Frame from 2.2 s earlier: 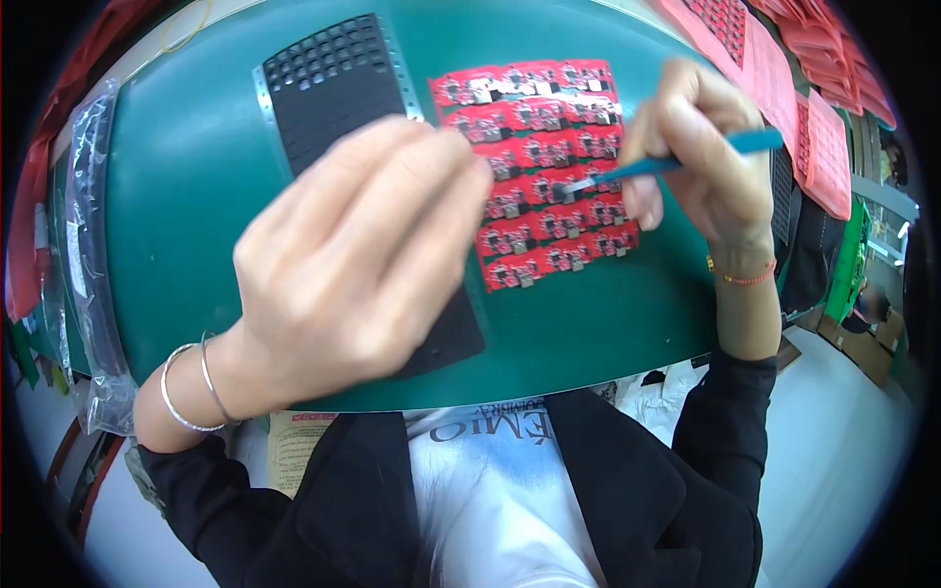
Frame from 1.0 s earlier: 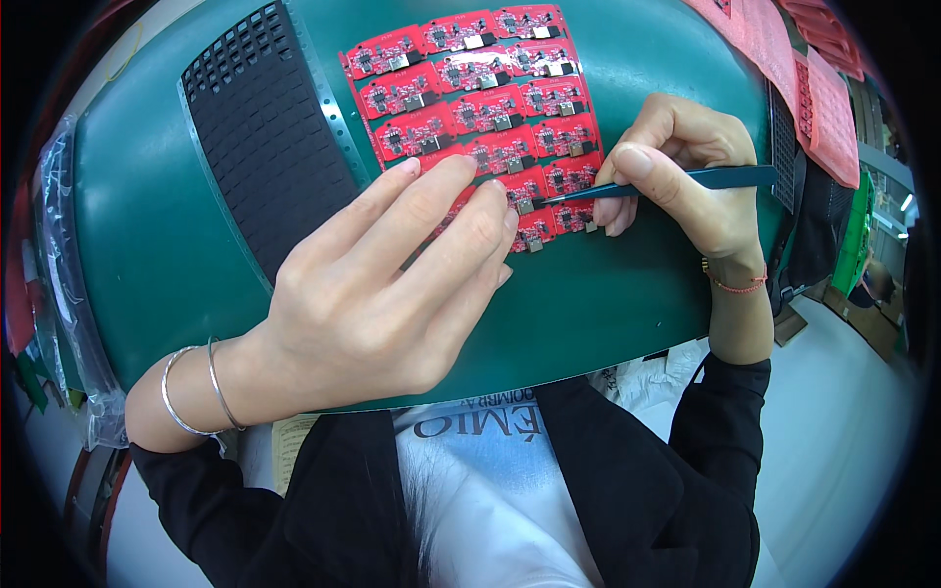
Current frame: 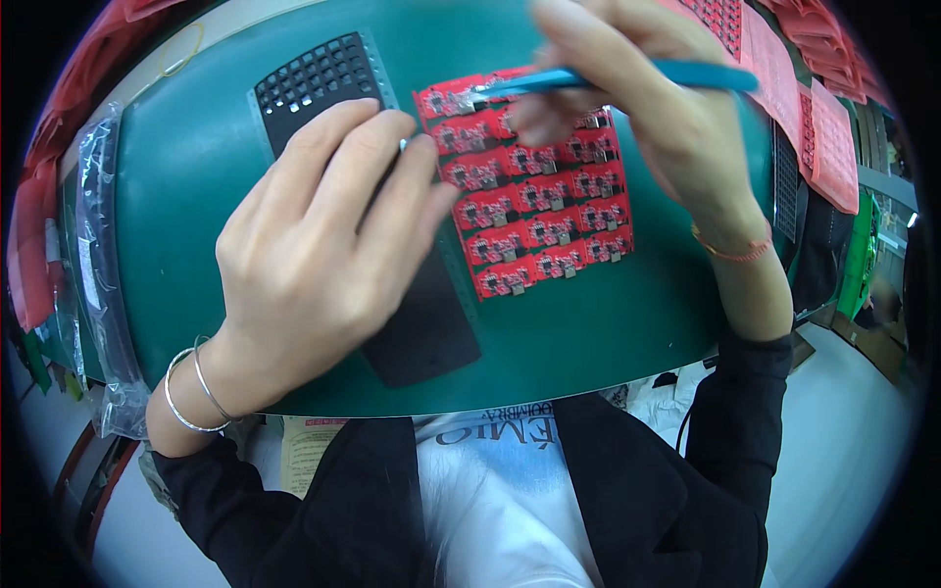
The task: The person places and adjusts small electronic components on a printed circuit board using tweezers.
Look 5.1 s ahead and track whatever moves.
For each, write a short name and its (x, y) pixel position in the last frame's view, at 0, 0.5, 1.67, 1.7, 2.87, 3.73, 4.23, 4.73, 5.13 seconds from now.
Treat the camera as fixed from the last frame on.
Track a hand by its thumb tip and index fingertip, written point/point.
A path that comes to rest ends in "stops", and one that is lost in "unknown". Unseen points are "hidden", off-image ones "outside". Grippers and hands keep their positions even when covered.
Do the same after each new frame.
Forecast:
blue tweezers: (617, 76) (466, 30) (678, 139) (693, 159) (707, 215) (696, 122) (456, 23) (451, 26) (449, 18)
small black pad: hidden hidden (574, 172) (597, 191) (619, 227) hidden hidden hidden hidden
left hand: (409, 195)/(414, 140) (395, 181)/(383, 152) (499, 269)/(512, 201) (528, 295)/(541, 222) (538, 282)/(571, 241) (469, 224)/(481, 171) (363, 183)/(363, 150) unknown
right hand: (569, 13)/(555, 62) (379, 7)/(412, 49) (671, 84)/(663, 125) (689, 118)/(680, 155) (677, 191)/(680, 210) (660, 53)/(653, 106) (362, 2)/(401, 51) (358, 10)/(392, 48) (357, 12)/(386, 40)

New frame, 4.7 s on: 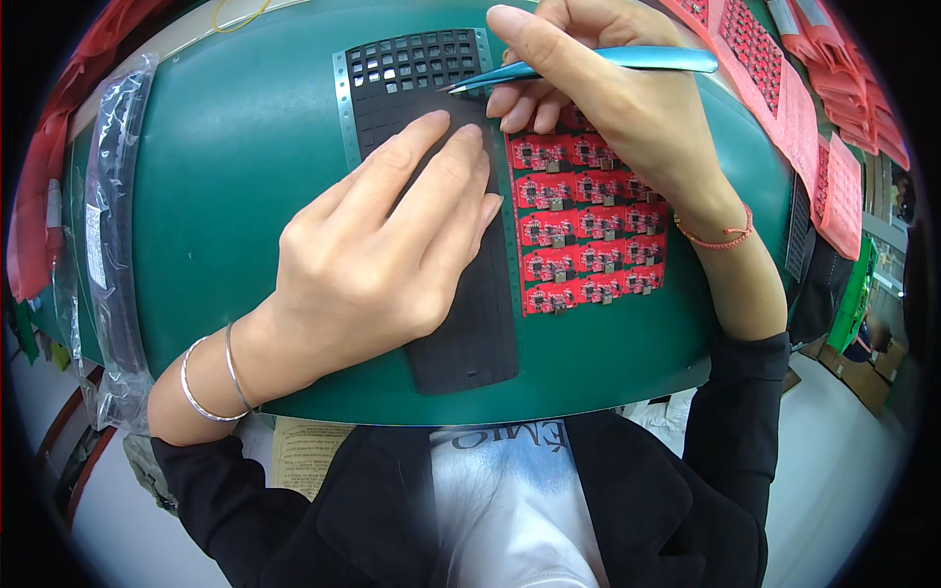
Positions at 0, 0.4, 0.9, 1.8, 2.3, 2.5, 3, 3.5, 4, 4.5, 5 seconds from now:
blue tweezers: (581, 63) (580, 55) (689, 187) (681, 317) (678, 319) (677, 321) (680, 324) (729, 235) (561, 42) stops
small black pad: hidden hidden (550, 195) (589, 336) (588, 335) (587, 334) hidden hidden hidden hidden hidden
right hand: (494, 18)/(514, 66) (492, 20)/(510, 56) (684, 122)/(661, 162) (639, 303)/(652, 311) (636, 303)/(651, 314) (634, 305)/(648, 316) (631, 305)/(649, 317) (715, 172)/(701, 212) outside/(489, 46) (463, 7)/(487, 57) (462, 7)/(481, 52)

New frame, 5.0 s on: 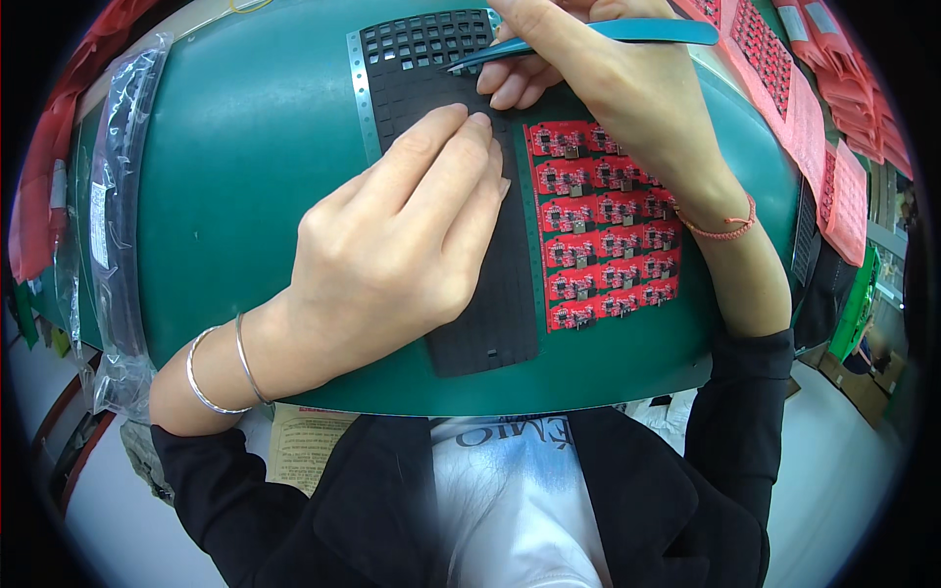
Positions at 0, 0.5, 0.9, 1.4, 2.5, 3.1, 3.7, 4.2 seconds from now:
blue tweezers: (581, 37) (672, 79) (723, 316) (716, 320) (718, 319) (669, 66) (572, 39) (562, 20)
small black pad: (454, 71) (516, 95) (638, 323) (638, 321) hidden hidden hidden hidden
left hand: (462, 180)/(481, 154) (475, 181)/(496, 161) (579, 348)/(615, 316) (579, 324)/(616, 307) (574, 328)/(621, 308) (478, 170)/(494, 134) (475, 175)/(474, 129) (476, 176)/(474, 144)
right hand: outside/(505, 41) (665, 9)/(629, 68) (707, 290)/(702, 304) (699, 297)/(691, 307) (692, 290)/(688, 306) outside/(603, 66) outside/(509, 40) outside/(512, 11)

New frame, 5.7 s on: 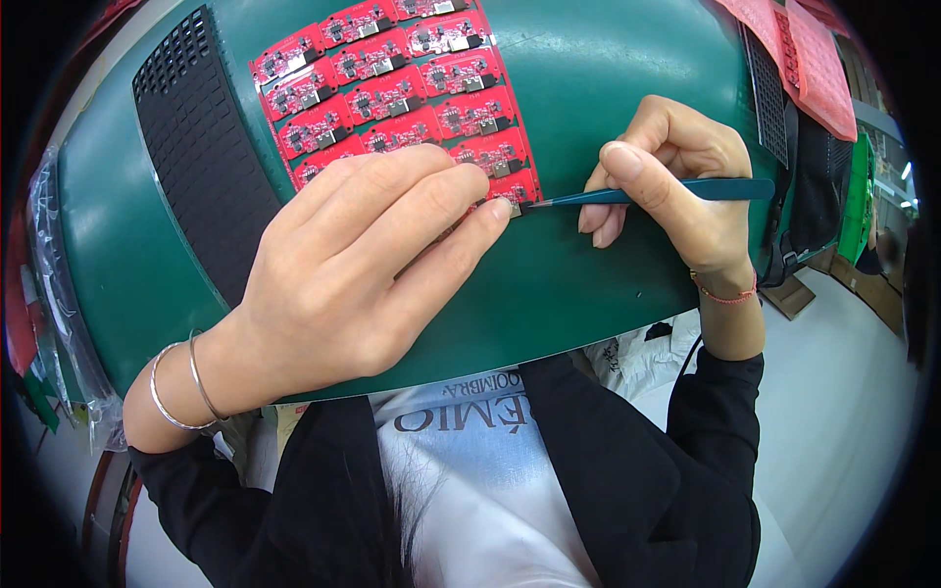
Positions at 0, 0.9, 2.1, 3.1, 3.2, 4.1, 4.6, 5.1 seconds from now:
blue tweezers: (653, 193) (686, 142) (621, 63) (620, 66) (621, 60) (642, 34) (638, 33) (645, 39)
left hand: (429, 241)/(490, 205) (421, 247)/(484, 188) (270, 157)/(272, 130) (263, 164)/(268, 134) (263, 165)/(268, 134) (278, 174)/(279, 135) stops
right hand: (600, 153)/(617, 180) (694, 82)/(656, 123) (640, 8)/(551, 37) (639, 2)/(550, 44) (644, 1)/(553, 39) outside/(597, 19) outside/(595, 20) (697, 6)/(594, 27)

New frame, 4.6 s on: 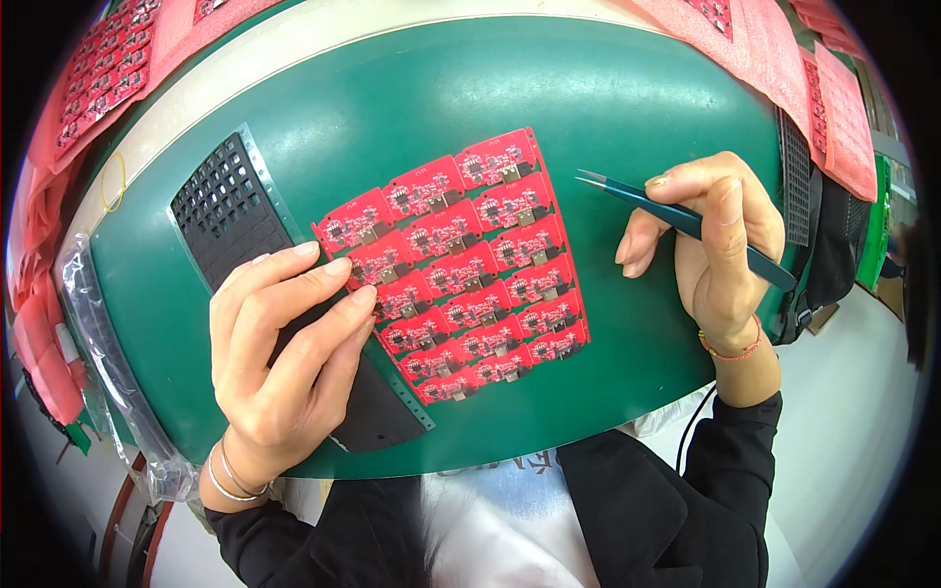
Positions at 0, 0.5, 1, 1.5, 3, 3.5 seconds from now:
blue tweezers: (691, 222) (696, 231) (711, 218) (652, 208) (687, 112) (696, 118)
red circuit board panel: (459, 273) (459, 273) (459, 273) (510, 295) (527, 265) (550, 227)
left hand: (356, 319)/(358, 299) (364, 322)/(366, 301) (364, 319)/(366, 302) (391, 330)/(407, 303) (474, 381)/(507, 353) (451, 340)/(527, 324)
right hand: (720, 185)/(653, 193) (753, 208)/(650, 194) (703, 215)/(654, 185) (593, 200)/(562, 156) (649, 70)/(595, 85) (656, 80)/(599, 91)

